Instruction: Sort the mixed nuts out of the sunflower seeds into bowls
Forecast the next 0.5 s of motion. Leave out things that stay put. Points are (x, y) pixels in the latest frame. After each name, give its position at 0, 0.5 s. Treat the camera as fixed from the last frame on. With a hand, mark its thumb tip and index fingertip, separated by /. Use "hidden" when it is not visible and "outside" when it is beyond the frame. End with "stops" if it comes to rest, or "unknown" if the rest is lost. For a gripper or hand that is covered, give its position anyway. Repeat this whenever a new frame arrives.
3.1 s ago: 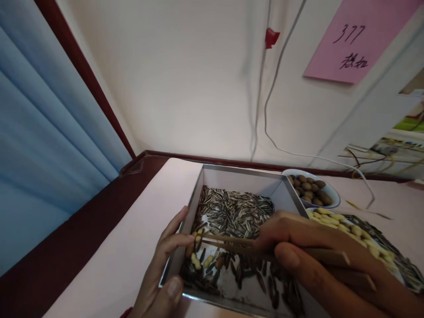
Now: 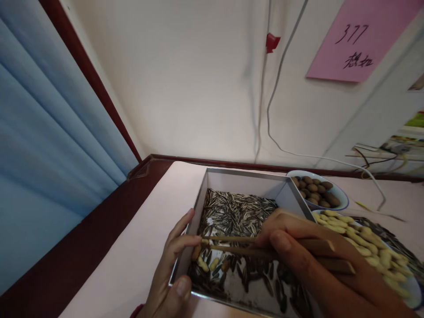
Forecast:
pair of wooden chopsticks: (272, 249) (288, 256)
right hand: (273, 231)/(258, 245) (289, 247)/(270, 251)

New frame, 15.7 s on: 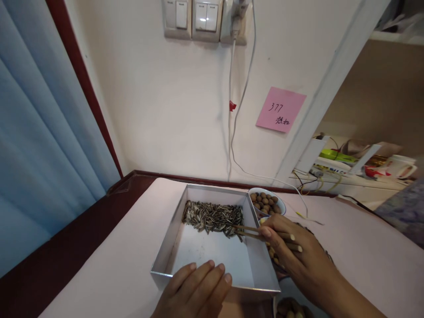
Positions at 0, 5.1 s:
pair of wooden chopsticks: (266, 236) outside
right hand: (264, 228)/(265, 242) outside

